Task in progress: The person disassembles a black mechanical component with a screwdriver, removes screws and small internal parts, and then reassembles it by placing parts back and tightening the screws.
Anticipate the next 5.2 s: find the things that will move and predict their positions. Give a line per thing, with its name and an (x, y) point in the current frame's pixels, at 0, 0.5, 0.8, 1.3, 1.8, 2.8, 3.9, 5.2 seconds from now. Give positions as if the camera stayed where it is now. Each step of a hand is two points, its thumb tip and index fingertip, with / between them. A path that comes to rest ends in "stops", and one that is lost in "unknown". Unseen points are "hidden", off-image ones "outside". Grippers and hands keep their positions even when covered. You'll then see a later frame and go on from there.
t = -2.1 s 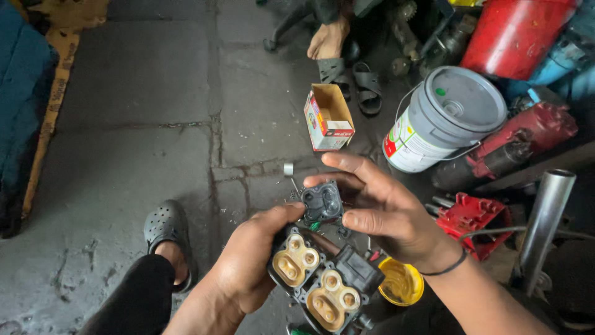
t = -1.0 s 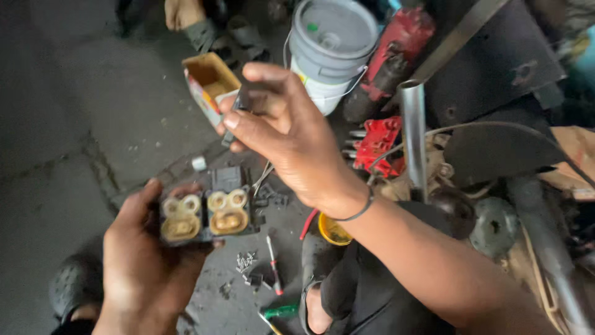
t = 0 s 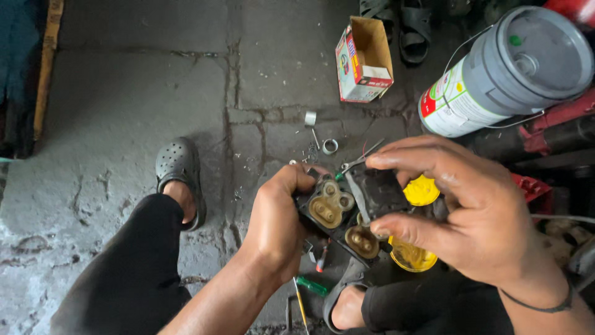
black pump housing with beige valves: (342, 221) (338, 225) (333, 219) (371, 215) (365, 216) (365, 214) (361, 217) (346, 215)
black square valve cover: (375, 193) (368, 184) (357, 183) (391, 163) (370, 178) (365, 185) (367, 188) (367, 231)
left hand: (306, 176)/(330, 178) (305, 172)/(328, 180) (298, 145)/(342, 165) (337, 145)/(383, 163) (331, 137)/(372, 158) (331, 137)/(364, 158) (356, 158)/(349, 160) (366, 236)/(337, 170)
right hand: (375, 230)/(376, 163) (382, 213)/(379, 154) (373, 212)/(371, 151) (398, 193)/(409, 131) (378, 203)/(383, 139) (371, 214)/(369, 144) (374, 212)/(374, 136) (393, 218)/(409, 153)

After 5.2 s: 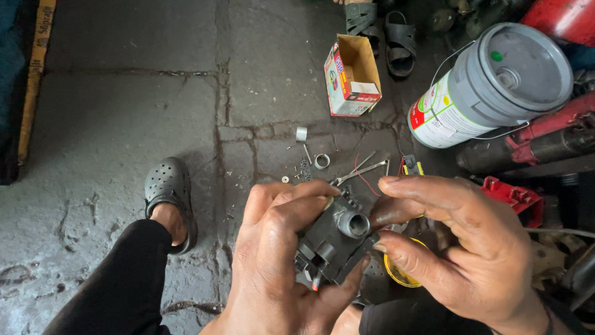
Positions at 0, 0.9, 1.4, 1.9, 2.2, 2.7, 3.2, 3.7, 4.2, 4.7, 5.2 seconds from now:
black pump housing with beige valves: (337, 242) (329, 227) (349, 247) (347, 239) (345, 234) (323, 230) (339, 243) (352, 208) (363, 219) (367, 220) (366, 204)
black square valve cover: (358, 259) (350, 251) (340, 223) (334, 214) (330, 207) (301, 199) (330, 212) (361, 227) (372, 245) (376, 249) (377, 226)
left hand: (357, 263)/(325, 201) (361, 256)/(320, 199) (337, 216)/(346, 194) (342, 218)/(343, 191) (338, 210)/(340, 191) (284, 179)/(341, 188) (328, 196)/(337, 190) (369, 257)/(333, 169) (367, 273)/(350, 178) (352, 266)/(353, 186) (370, 256)/(334, 155)
right hand: (383, 242)/(397, 180) (375, 232)/(385, 171) (362, 251)/(346, 168) (358, 242)/(349, 163) (351, 234)/(346, 162) (400, 195)/(370, 154) (363, 217)/(355, 163) (367, 245)/(392, 139) (383, 279)/(418, 130) (369, 253)/(413, 160) (378, 239)/(414, 144)

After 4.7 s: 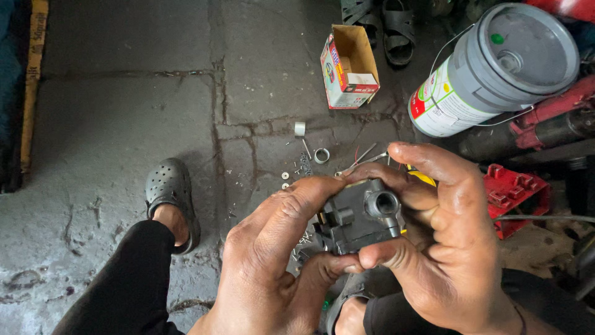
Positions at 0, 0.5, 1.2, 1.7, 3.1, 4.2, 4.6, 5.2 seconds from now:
black pump housing with beige valves: (358, 217) (357, 200) (349, 203) (343, 223) (264, 192) (256, 177) (276, 176) (306, 174)
black square valve cover: (367, 247) (369, 222) (364, 226) (336, 193) (257, 162) hidden hidden hidden
left hand: (344, 264)/(340, 182) (362, 253)/(322, 151) (363, 246)/(327, 169) (330, 202)/(333, 185) (237, 150)/(262, 150) (272, 135)/(274, 136) (417, 205)/(411, 195) (394, 191)/(390, 192)
right hand: (361, 250)/(405, 153) (369, 236)/(406, 135) (367, 228)/(386, 141) (368, 198)/(359, 147) (335, 172)/(333, 169) (322, 219)/(321, 194) (578, 303)/outside outside

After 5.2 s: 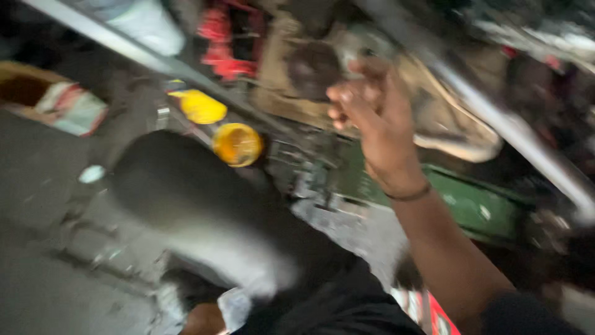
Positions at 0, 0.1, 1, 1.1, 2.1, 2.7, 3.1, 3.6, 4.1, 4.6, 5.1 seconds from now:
left hand: (30, 228)/(60, 217) outside outside outside outside outside outside outside outside outside (1, 292)/outside
right hand: (346, 94)/(351, 69) (292, 121)/(291, 102) (173, 256)/(173, 244) (208, 247)/(206, 238) (183, 246)/(182, 240) (165, 249)/(162, 244) (155, 260)/(152, 256) (60, 215)/(55, 213) outside outside outside

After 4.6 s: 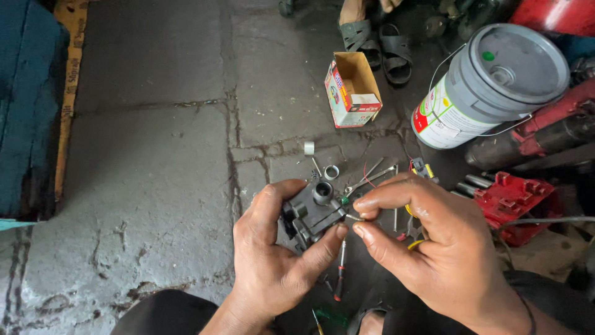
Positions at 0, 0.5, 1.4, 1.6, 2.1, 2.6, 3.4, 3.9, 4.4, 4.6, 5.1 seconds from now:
black pump housing with beige valves: (310, 216) (316, 217) (321, 195) (316, 194) (316, 195) (320, 208) (319, 209) (315, 203) stops
small silver screw: (352, 217) (354, 219) hidden hidden hidden (353, 214) (352, 208) (347, 200) stops
left hand: (340, 231)/(305, 188) (343, 228)/(311, 192) (334, 214)/(336, 198) (337, 209)/(342, 214) (338, 211)/(340, 206) (341, 220)/(311, 181) (339, 217)/(309, 184) (336, 213)/(304, 177) (332, 217)/(305, 180) (330, 213)/(302, 179) (332, 211)/(301, 180)
right hand: (362, 229)/(371, 204) (365, 232)/(376, 208) (368, 232)/(376, 199) (372, 233)/(374, 199) (370, 229)/(373, 202) (357, 227)/(369, 197) (351, 216)/(367, 182) (354, 212)/(367, 171) (354, 207)/(361, 168) (350, 210)/(354, 166) (349, 207)/(361, 167)

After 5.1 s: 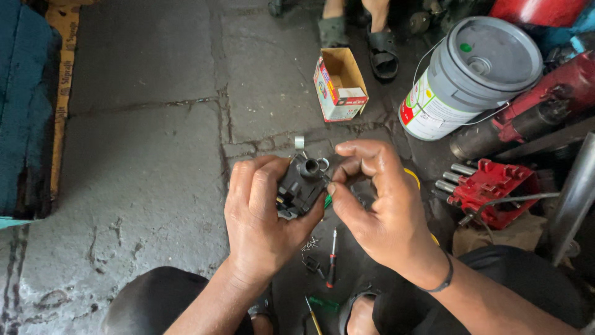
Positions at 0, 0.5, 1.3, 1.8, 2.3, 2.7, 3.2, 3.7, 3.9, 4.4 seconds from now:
black pump housing with beige valves: (300, 187) (281, 169) (271, 177) (276, 181) (275, 175) (274, 167) (240, 143) stops
black square valve cover: (314, 196) (295, 173) (271, 162) (276, 163) (275, 159) (274, 149) (257, 140) stops
small silver screw: (328, 181) (310, 162) hidden hidden hidden hidden (269, 130) stops
red and black screwdriver: (333, 259) (333, 259) (332, 242) (336, 251) (343, 256) (328, 218) (357, 170) (348, 167) (345, 167) (341, 166)
left hand: (319, 195)/(287, 164) (308, 177)/(272, 158) (284, 157)/(267, 144) (290, 163)/(273, 155) (288, 158)/(271, 151) (288, 147)/(267, 145) (267, 139)/(234, 130) stops
right hand: (334, 190)/(344, 149) (339, 153)/(339, 143) (325, 244)/(328, 244) (328, 251)/(334, 243) (337, 249)/(354, 244) (329, 202)/(326, 202) (363, 186)/(358, 143) (356, 181)/(359, 153) stops

